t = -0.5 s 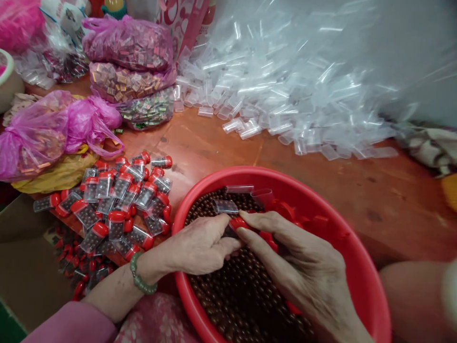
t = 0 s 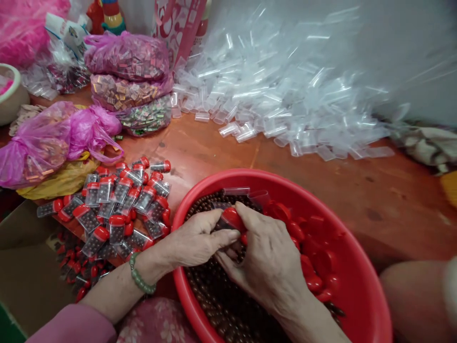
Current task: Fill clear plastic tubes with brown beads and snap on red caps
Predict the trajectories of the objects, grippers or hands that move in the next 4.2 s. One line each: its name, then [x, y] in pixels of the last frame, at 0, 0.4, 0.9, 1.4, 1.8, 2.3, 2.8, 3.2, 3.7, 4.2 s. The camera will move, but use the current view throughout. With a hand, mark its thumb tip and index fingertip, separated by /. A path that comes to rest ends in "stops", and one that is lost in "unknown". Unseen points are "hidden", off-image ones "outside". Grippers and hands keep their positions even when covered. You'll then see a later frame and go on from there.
clear plastic tube: [223, 229] [223, 239] [218, 254] [146, 230] [101, 215] stops
red cap: [232, 218] [235, 225] [218, 235] [152, 217] [110, 206] stops
clear plastic tube: [223, 206] [223, 206] [223, 206] [223, 206] [223, 211] [224, 217] [218, 224] [224, 230] [233, 239] [244, 250]
clear plastic tube: [236, 191] [236, 191] [236, 191] [236, 191] [235, 189] [255, 195] [257, 227] [260, 257] [264, 305] [264, 305]
left hand: [258, 238]/[251, 235] [239, 205]/[246, 245] [218, 231]/[223, 235] [130, 202]/[128, 192] [229, 222]/[231, 220] [216, 217]/[221, 214] [210, 228]/[218, 226] [204, 221]/[200, 223] [209, 240]/[212, 243] [238, 262]/[260, 258]
right hand: [217, 237]/[234, 203] [214, 236]/[230, 206] [204, 247]/[205, 231] [253, 200]/[241, 191] [245, 193]/[241, 196] [251, 194]/[246, 187] [213, 209]/[213, 204] [212, 253]/[210, 244] [223, 284]/[219, 274] [245, 281]/[240, 283]

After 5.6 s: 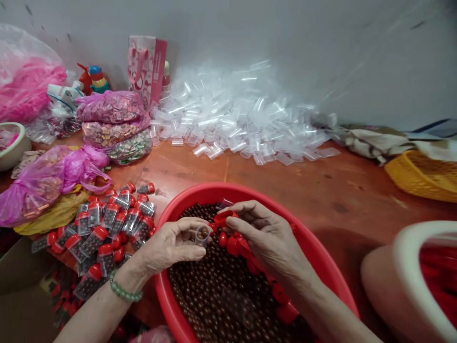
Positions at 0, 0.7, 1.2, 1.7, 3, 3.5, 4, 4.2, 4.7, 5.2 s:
red cap: [224, 218] [215, 222] [221, 224] [215, 213] [224, 227] [224, 226] [228, 211] [209, 222] [205, 225] [201, 223]
left hand: [210, 254]/[214, 229] [205, 249]/[208, 224] [208, 257]/[216, 228] [196, 240]/[212, 221] [212, 240]/[216, 233] [203, 233]/[213, 226] [202, 239]/[216, 225] [206, 245]/[219, 239] [211, 239]/[213, 241] [207, 234]/[212, 237]
right hand: [224, 219]/[227, 213] [214, 230]/[213, 221] [223, 234]/[214, 225] [211, 215]/[207, 211] [225, 231]/[210, 218] [227, 229]/[208, 217] [225, 215]/[216, 200] [210, 223]/[199, 211] [204, 227]/[193, 218] [186, 243]/[190, 213]

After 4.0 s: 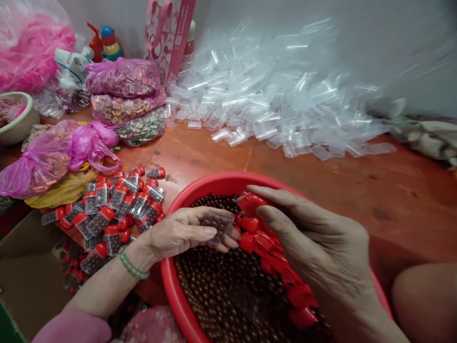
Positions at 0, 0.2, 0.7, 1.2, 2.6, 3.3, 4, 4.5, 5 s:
clear plastic tube: [216, 227] [217, 228] [210, 224] [208, 225] [214, 222] [208, 221] [206, 234] [206, 242] [163, 239]
red cap: [251, 203] [225, 213] [221, 216] [217, 213] [228, 215] [222, 214] [214, 217] [205, 221] [101, 218]
left hand: [222, 233]/[238, 218] [226, 240]/[239, 234] [231, 234]/[230, 234] [227, 227]/[229, 230] [225, 227]/[227, 232] [223, 226]/[225, 229] [208, 194]/[228, 227] [204, 208]/[210, 226] unknown
right hand: [252, 207]/[243, 189] [230, 215]/[219, 200] [222, 218]/[209, 207] [197, 233]/[206, 202] [221, 215]/[217, 208] [210, 224]/[208, 205] [199, 232]/[203, 206] [209, 244]/[202, 216] [252, 315]/[245, 295]

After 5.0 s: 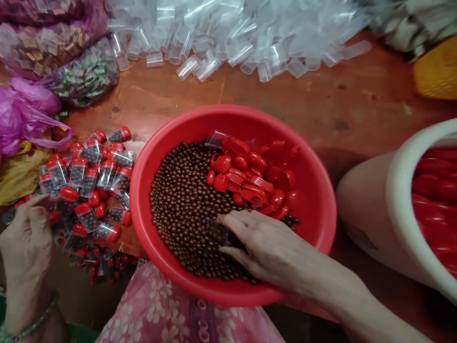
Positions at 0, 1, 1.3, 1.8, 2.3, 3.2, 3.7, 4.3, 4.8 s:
clear plastic tube: [133, 207] [62, 224] stops
clear plastic tube: [218, 232] [203, 211] [193, 208] [184, 202] [179, 195] [181, 207] [184, 211] [184, 210] [178, 213]
red cap: hidden hidden hidden hidden [235, 157] [235, 231] [222, 231] [203, 193] [187, 194]
right hand: [224, 243]/[218, 230] [212, 222]/[199, 202] [230, 164]/[217, 158] [224, 146]/[224, 144] [236, 153]/[232, 151] [237, 241]/[241, 237] [219, 244]/[220, 234] [206, 211]/[202, 207] [191, 202]/[191, 198]

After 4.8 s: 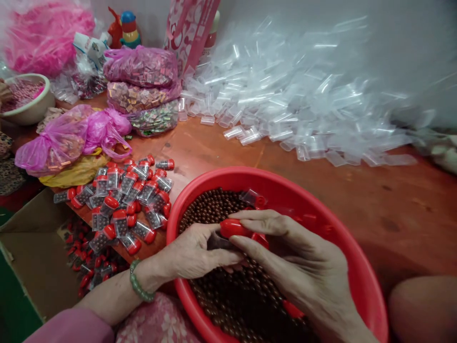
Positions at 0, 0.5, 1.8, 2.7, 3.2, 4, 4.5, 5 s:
clear plastic tube: [221, 242] [223, 244] [218, 245] [209, 247] [190, 243] [121, 210] stops
red cap: [233, 229] [230, 232] [223, 229] [214, 232] [192, 230] [133, 210] stops
clear plastic tube: [251, 197] [251, 197] [251, 197] [251, 197] [251, 197] hidden hidden [217, 235]
left hand: [265, 266]/[247, 254] [257, 262]/[238, 261] [246, 243]/[233, 260] [210, 211]/[225, 231] [190, 208]/[207, 239] [193, 216]/[202, 204] [190, 214]/[204, 204] [234, 247]/[241, 217]
right hand: [237, 237]/[243, 232] [233, 236]/[233, 238] [203, 265]/[218, 215] [204, 250]/[212, 217] [212, 247]/[213, 208] [221, 210]/[217, 216] [203, 252]/[192, 232] [233, 255]/[210, 234]

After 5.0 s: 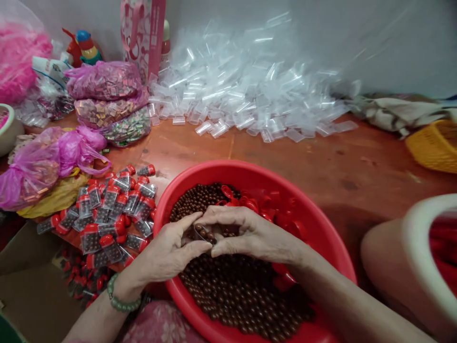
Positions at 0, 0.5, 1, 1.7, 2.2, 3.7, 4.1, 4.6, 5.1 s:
clear plastic tube: [204, 232] [202, 233] [203, 230] [192, 217] [196, 221] [177, 206] [186, 208] [201, 221] [187, 218]
red cap: hidden hidden hidden hidden hidden [213, 224] [206, 222] [237, 209] [215, 212]
left hand: [214, 244]/[217, 212] [213, 245]/[223, 238] [210, 235]/[214, 233] [201, 220]/[204, 215] [204, 228]/[208, 221] [197, 204]/[192, 200] [210, 213]/[207, 204] [219, 229]/[224, 217] [204, 215]/[208, 206]
right hand: [211, 253]/[192, 235] [214, 246]/[213, 237] [220, 239]/[214, 222] [231, 213]/[226, 211] [220, 219]/[221, 221] [212, 219]/[213, 217] [206, 219]/[208, 215] [238, 205]/[238, 199] [220, 208]/[213, 193]

